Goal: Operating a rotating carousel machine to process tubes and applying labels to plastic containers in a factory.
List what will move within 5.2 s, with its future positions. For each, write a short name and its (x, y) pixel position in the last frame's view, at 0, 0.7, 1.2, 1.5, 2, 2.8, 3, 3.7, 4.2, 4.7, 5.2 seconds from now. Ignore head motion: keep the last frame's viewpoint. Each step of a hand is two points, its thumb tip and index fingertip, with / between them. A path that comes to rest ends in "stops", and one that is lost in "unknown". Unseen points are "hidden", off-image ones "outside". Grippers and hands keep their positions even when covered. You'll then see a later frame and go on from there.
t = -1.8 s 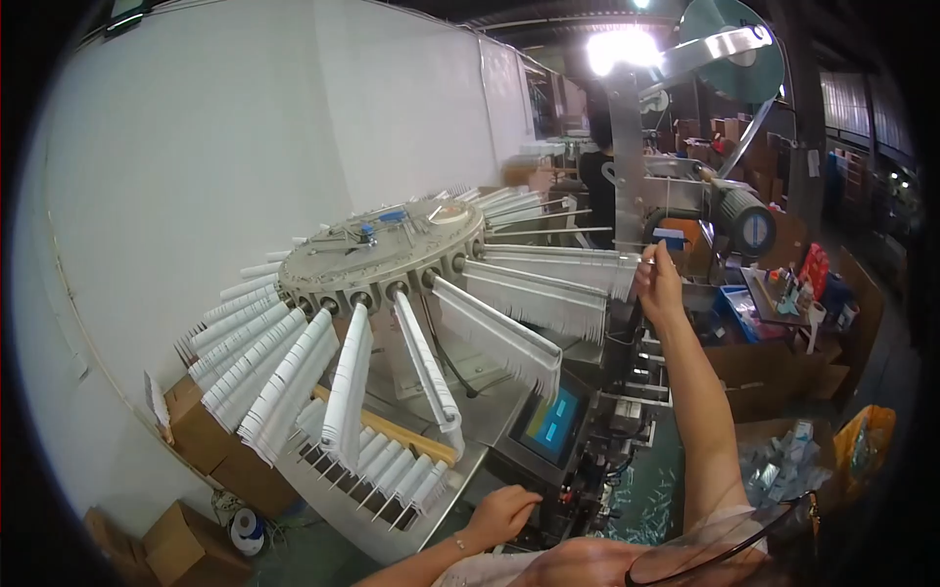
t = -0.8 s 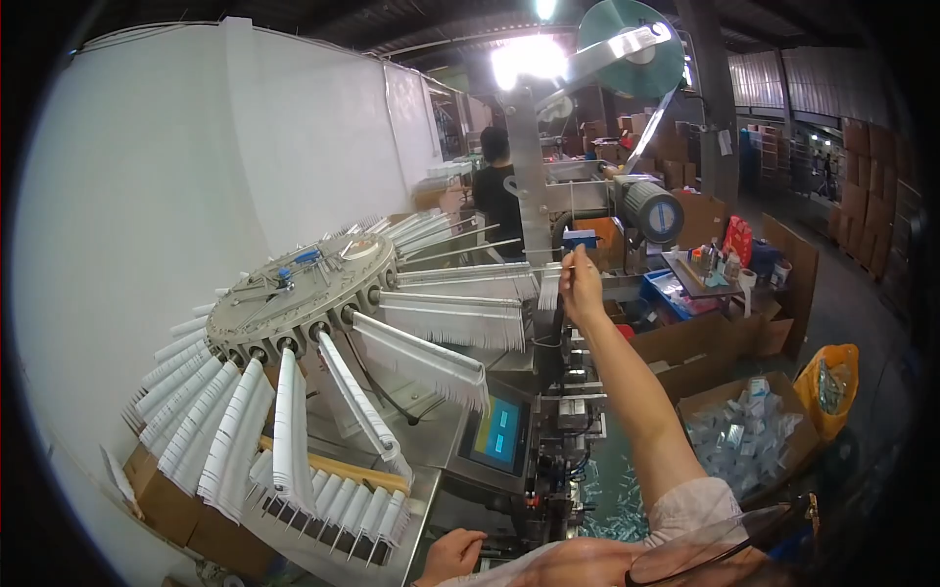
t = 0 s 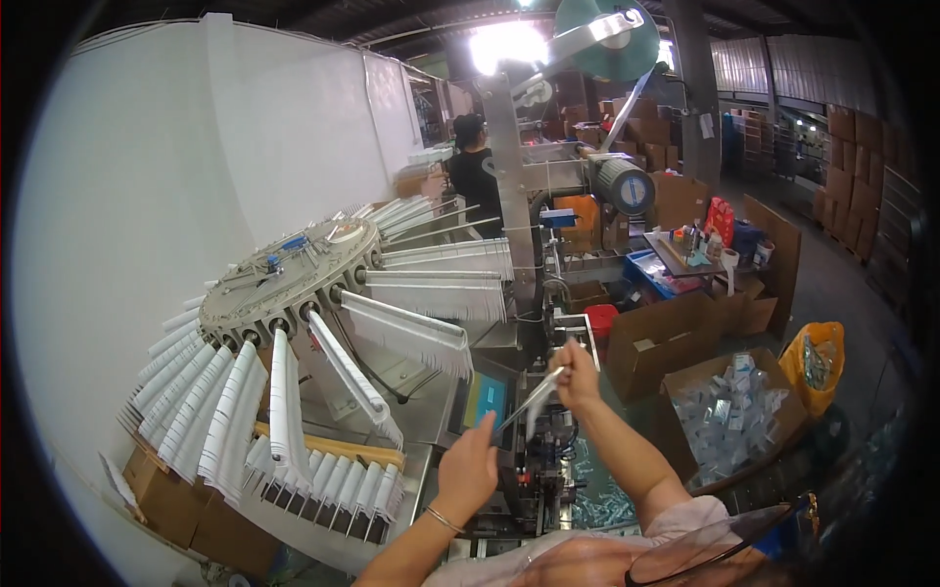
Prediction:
thin metal rod: (532, 399) (501, 425) (504, 434) (504, 429) (521, 525) (239, 541) (224, 530) (239, 538) (254, 557) (296, 568) outside
row of white plastic picks: hidden hidden hidden hidden hidden hidden hidden (291, 542) (283, 553) (291, 567) outside
left hand: (496, 444)/(497, 418) (466, 482)/(461, 458) (467, 488)/(459, 462) (463, 492)/(453, 462) (456, 568)/(472, 560) (292, 439)/(295, 442) (301, 436)/(302, 444) (331, 434)/(343, 438) (317, 485)/(320, 464) (302, 512)/(309, 498) (270, 562)/(272, 565)
right hand: (578, 335)/(572, 361) (509, 262)/(507, 263) (533, 284)/(530, 288) (535, 398)/(539, 404) (628, 488)/(616, 506) outside (217, 574)/(210, 564) (238, 568)/(231, 559) outside outside unknown

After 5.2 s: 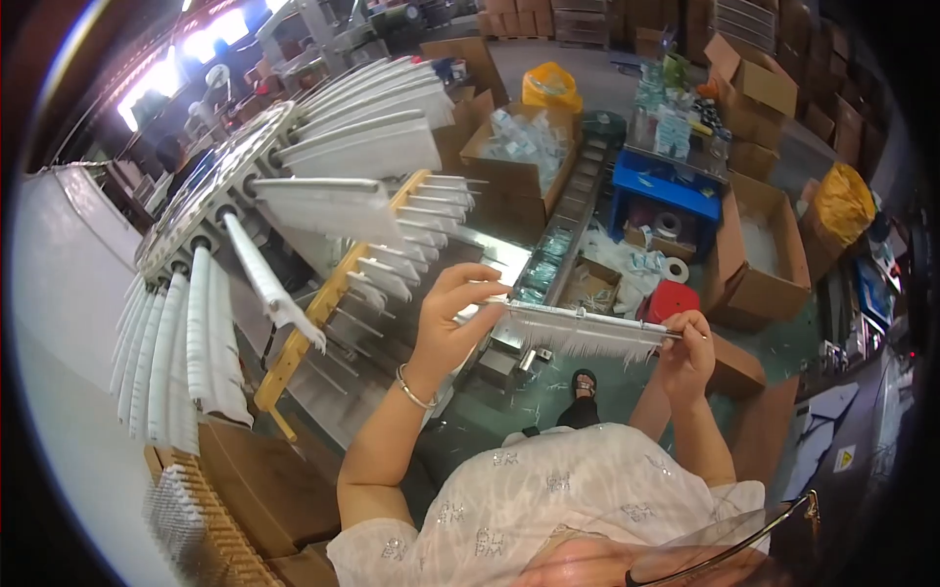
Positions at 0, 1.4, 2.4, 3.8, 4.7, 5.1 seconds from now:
thin metal rod: (585, 316) (650, 156) (610, 155) (489, 122) (365, 71) (328, 93)
row of white plastic picks: (582, 330) (653, 156) (617, 154) (491, 120) (371, 77) (327, 103)
left hand: (501, 310)/(507, 286) (583, 132)/(589, 121) (530, 158)/(532, 150) (451, 152)/(450, 148) (338, 107)/(325, 94) (433, 148)/(422, 138)
right hand: (692, 323)/(682, 325) (706, 174)/(698, 178) (683, 138)/(670, 151) (517, 87)/(518, 99) (405, 47)/(399, 51) (356, 67)/(350, 76)

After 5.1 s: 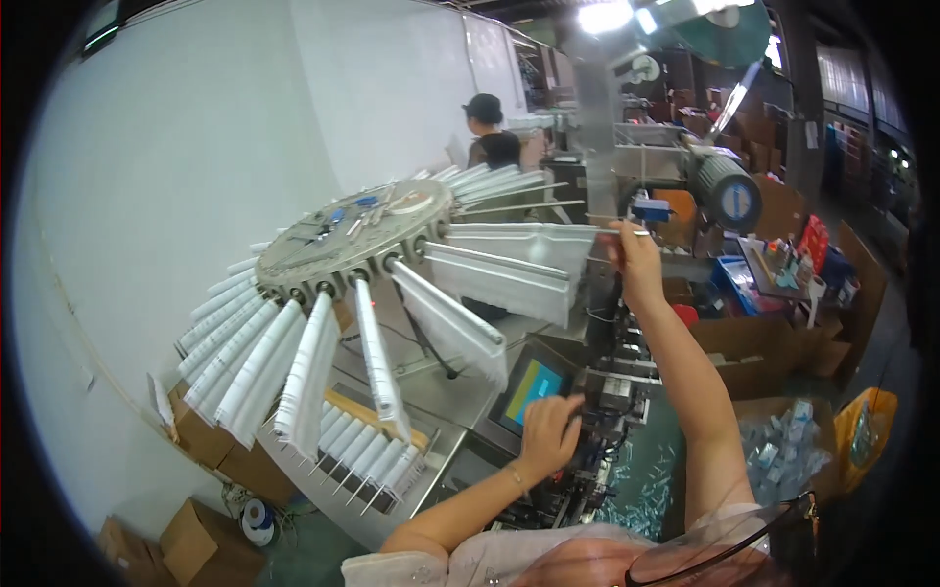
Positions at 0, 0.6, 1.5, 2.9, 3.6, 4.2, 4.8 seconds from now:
thin metal rod: (555, 229) (555, 231) hidden (663, 324) (545, 417) (552, 439) (511, 557)
left hand: (578, 418)/(580, 398) (491, 493)/(495, 487) (481, 499)/(486, 493) (503, 503)/(509, 495) (490, 472)/(489, 442) (496, 486)/(498, 456) (375, 566)/(380, 569)

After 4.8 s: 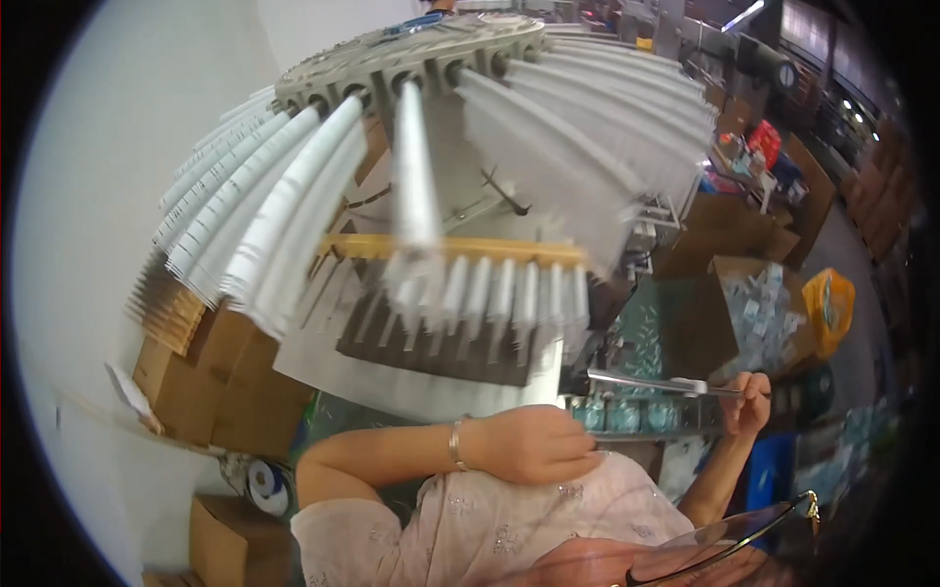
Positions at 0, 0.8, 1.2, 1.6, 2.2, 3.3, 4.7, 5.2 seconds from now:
thin metal rod: (664, 384) (315, 431) (345, 447) (360, 449) (402, 441) (482, 466) (430, 345) (430, 365)
row of white plastic picks: hidden hidden (370, 430) (393, 406) (421, 404) (456, 475) (417, 364) (418, 379)
left hand: (571, 458)/(591, 453) (429, 259)/(441, 261) (418, 325)/(438, 318) (440, 330)/(460, 324) (468, 292)/(480, 290) (417, 362)/(433, 347) (360, 329)/(365, 315) (350, 341)/(356, 330)
right hand: (758, 394)/(749, 396) (365, 504)/(357, 495) (381, 519)/(372, 513) (399, 505)/(386, 497) (431, 493)/(429, 483) (637, 535)/(610, 528) (525, 366)/(527, 365) (522, 387)/(527, 385)

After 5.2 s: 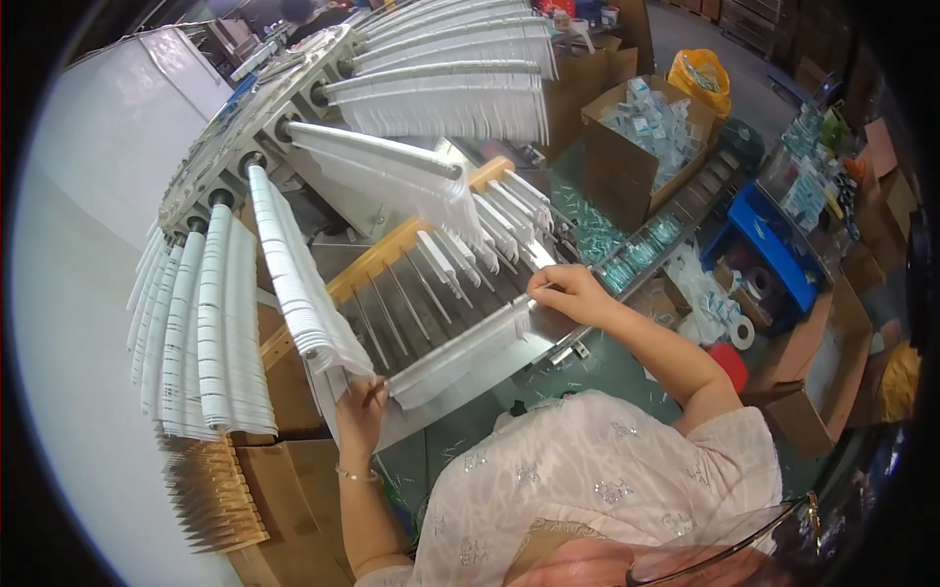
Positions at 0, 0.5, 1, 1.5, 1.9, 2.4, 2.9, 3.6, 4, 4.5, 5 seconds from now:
thin metal rod: (458, 340) (516, 333) (526, 331) (522, 344) (526, 354) (445, 331) (432, 312) (432, 312) (432, 312) hidden hidden
row of white plastic picks: (461, 357) (501, 358) (517, 352) (521, 360) (524, 368) (450, 354) (439, 331) (439, 331) (439, 331) hidden hidden
left hand: (378, 389)/(375, 376) (407, 389)/(416, 380) (403, 377)/(416, 373) (420, 377)/(431, 374) (410, 386)/(419, 378) (374, 373)/(369, 368) (380, 385)/(357, 374) (396, 467)/(403, 468) (555, 391)/(550, 387) (604, 346)/(599, 343) (639, 337)/(633, 339)
right hand: (536, 296)/(537, 293) (616, 291)/(628, 284) (606, 310)/(617, 310) (607, 279)/(618, 274) (622, 290)/(615, 290) (522, 292)/(525, 280) (568, 257)/(568, 228) (574, 411)/(576, 398) (655, 415)/(660, 405) (696, 333)/(700, 336) (718, 270)/(721, 274)

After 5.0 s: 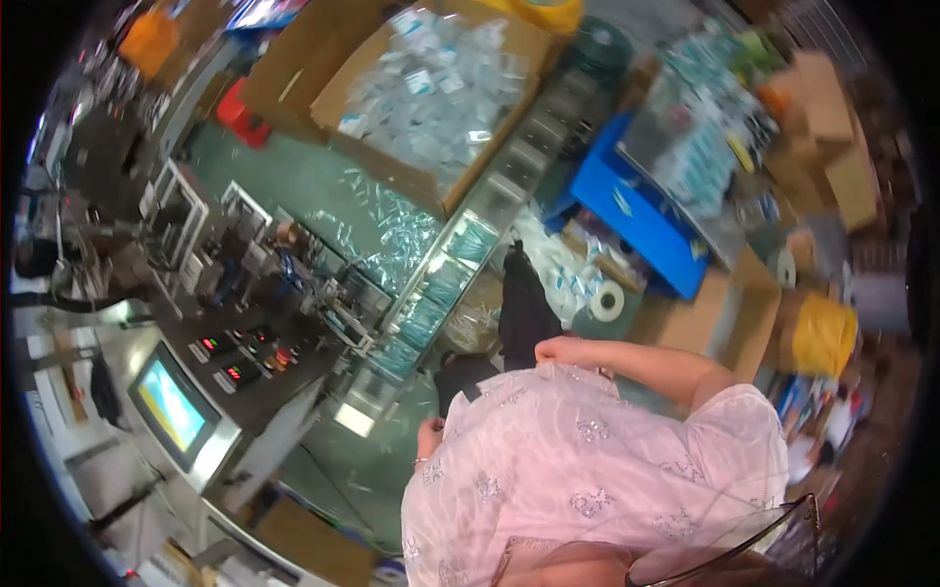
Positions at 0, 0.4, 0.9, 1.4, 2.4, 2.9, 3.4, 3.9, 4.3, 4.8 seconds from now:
small clear plastic container: hidden hidden hidden (502, 345) (518, 371) (513, 375) (512, 375) (514, 381) (520, 382) (501, 394)
bunch of teal wrapped packets: (473, 241) (473, 241) (473, 241) (470, 239) (463, 236) (455, 233) (452, 234) (444, 238) (455, 233) (509, 400)
left hand: (453, 426)/(447, 426) (548, 470)/(552, 473) (483, 339)/(473, 337) (498, 340)/(495, 339) (530, 379)/(508, 375) (526, 382)/(505, 382) (524, 381)/(503, 380) (525, 386)/(502, 383) (536, 387)/(504, 380) (518, 391)/(493, 396)
right hand: (540, 366)/(547, 365) (509, 241)/(506, 226) (499, 253)/(491, 222) (479, 242)/(482, 214) (461, 223)/(463, 213) (448, 243)/(458, 215) (437, 244)/(457, 215) (437, 261)/(447, 221) (456, 242)/(452, 221) (519, 404)/(497, 394)

